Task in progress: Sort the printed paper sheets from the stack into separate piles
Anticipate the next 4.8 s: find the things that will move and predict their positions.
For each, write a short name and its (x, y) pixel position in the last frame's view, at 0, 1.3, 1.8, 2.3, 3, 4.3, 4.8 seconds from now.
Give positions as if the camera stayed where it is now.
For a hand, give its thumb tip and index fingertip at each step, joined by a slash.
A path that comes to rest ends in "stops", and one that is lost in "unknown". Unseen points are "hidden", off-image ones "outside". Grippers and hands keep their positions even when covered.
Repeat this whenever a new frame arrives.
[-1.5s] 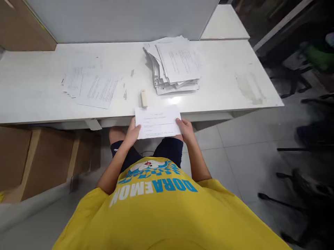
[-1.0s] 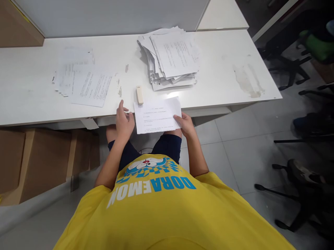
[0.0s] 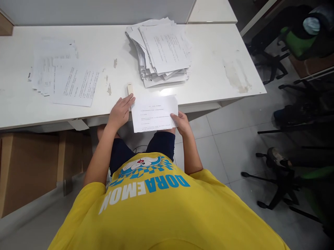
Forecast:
printed paper set with sparse text: (155, 114) (154, 113) (196, 74) (165, 56) stops
printed paper set with paragraphs: (76, 83) (76, 83) (73, 90) (81, 95) (77, 107) (113, 139) (131, 152)
left hand: (129, 108)/(136, 98) (129, 106)/(136, 96) (85, 101)/(65, 87) (92, 115)/(78, 105) (76, 110)/(77, 107) (74, 122)/(78, 100) (105, 124)/(117, 124)
right hand: (171, 114)/(169, 112) (170, 112)/(169, 112) (199, 91)/(201, 86) (148, 83)/(146, 76) (107, 117)/(104, 111) (131, 136)/(127, 129) (141, 149)/(137, 141)

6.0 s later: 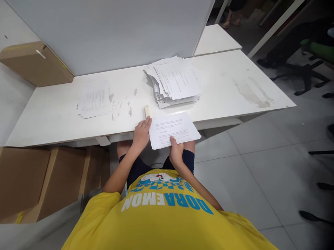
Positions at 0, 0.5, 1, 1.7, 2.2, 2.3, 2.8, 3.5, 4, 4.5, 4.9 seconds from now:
printed paper set with paragraphs: (173, 130) (174, 129) (180, 71) (176, 80) stops
printed paper set with dense lines: (96, 99) (96, 99) (96, 104) (111, 121) (113, 131) (113, 130) (105, 133) (95, 118) (98, 120) (157, 140) (170, 136)
left hand: (147, 130)/(153, 119) (147, 129)/(153, 119) (107, 105)/(99, 97) (106, 130)/(97, 125) (103, 141)/(95, 141) (103, 142)/(101, 141) (104, 141)/(101, 137) (90, 130)/(87, 126) (86, 127)/(82, 122) (138, 142)/(134, 132) (151, 137)/(146, 126)
right hand: (171, 137)/(175, 130) (171, 137)/(174, 131) (185, 77)/(186, 71) (113, 111)/(114, 103) (120, 117)/(118, 112) (121, 116)/(119, 109) (117, 125)/(117, 118) (113, 115)/(107, 109) (113, 114)/(112, 111) (173, 139)/(171, 136) (187, 134)/(185, 130)

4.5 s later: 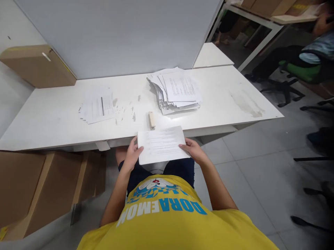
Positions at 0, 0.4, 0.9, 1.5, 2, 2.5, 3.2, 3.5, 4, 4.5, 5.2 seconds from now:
printed paper set with dense lines: (162, 145) (175, 141) (178, 135) (177, 134) (198, 118) (180, 83) stops
printed form set with dark stripe: (99, 106) (99, 106) (99, 106) (99, 106) (99, 106) (99, 106) (105, 118) (117, 132) (111, 142) (116, 159) (149, 156)
left hand: (143, 147)/(138, 137) (156, 141)/(150, 131) (154, 135)/(154, 123) (148, 134)/(157, 125) (146, 130)/(152, 119) (111, 119)/(104, 111) (103, 129)/(96, 124) (107, 145)/(100, 137) (107, 147)/(105, 141) (105, 162)/(101, 156) (131, 146)/(124, 132)
right hand: (178, 145)/(175, 141) (192, 140)/(189, 136) (193, 134)/(190, 131) (192, 132)/(189, 129) (216, 120)/(214, 117) (190, 91)/(188, 91) (135, 134)/(132, 131) (129, 135)/(128, 127) (125, 131)/(126, 121) (132, 153)/(131, 144) (170, 150)/(164, 142)

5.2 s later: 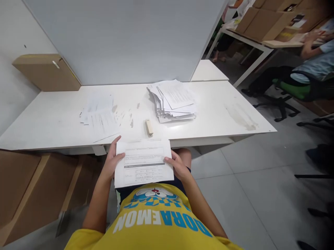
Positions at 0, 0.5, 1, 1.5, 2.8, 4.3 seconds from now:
printed form set with dark stripe: (144, 162) (149, 171) (167, 150) (173, 143) hidden (176, 96)
printed paper set with fine text: (104, 125) (104, 125) (104, 125) (104, 125) (104, 125) (105, 149)
left hand: (126, 152)/(121, 137) (132, 159)/(129, 148) (149, 143)/(144, 135) (150, 138)/(153, 128) (119, 163)/(119, 152) (103, 159)/(100, 156)
right hand: (164, 157)/(160, 149) (170, 164)/(165, 154) (181, 146)/(180, 144) (185, 139)/(183, 136) unknown

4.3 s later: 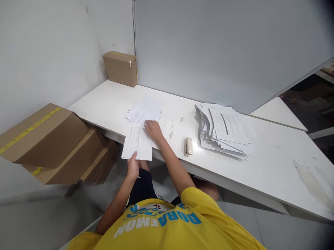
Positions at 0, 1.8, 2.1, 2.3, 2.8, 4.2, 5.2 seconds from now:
printed paper set with fine text: (138, 142) (181, 173) (186, 174) (190, 176) (208, 174) (209, 171) (234, 129)
cream stapler: (188, 147) (188, 147) (188, 147) (188, 147) (188, 147) (192, 140) (192, 142)
left hand: (136, 151)/(133, 146) (165, 163)/(164, 160) (175, 164)/(174, 160) (176, 166)/(178, 161) (185, 162)/(182, 157) (184, 150)/(195, 147) (149, 165)/(150, 165)
right hand: (146, 125)/(144, 122) (211, 178)/(199, 171) (208, 179)/(204, 181) (212, 182)/(208, 181) (231, 179)/(227, 175) (236, 177)/(230, 173) (239, 145)/(241, 149)

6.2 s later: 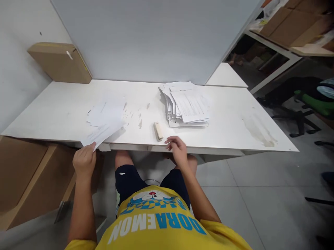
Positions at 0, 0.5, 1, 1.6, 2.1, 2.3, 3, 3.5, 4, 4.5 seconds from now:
mostly blank printed paper set: (103, 132) (133, 159) (162, 159) (183, 148) (183, 148) (182, 148) (183, 148) (181, 146) (182, 146) (217, 108)
left hand: (99, 150)/(98, 144) (118, 176)/(126, 173) unknown
right hand: (169, 143)/(166, 141) (147, 152)/(146, 147) (178, 156)/(177, 150) (196, 144)/(194, 137) (195, 144)/(195, 137) (195, 144)/(194, 137) (196, 143)/(195, 138) (196, 142)/(195, 138) (196, 142)/(195, 138) (230, 115)/(229, 108)

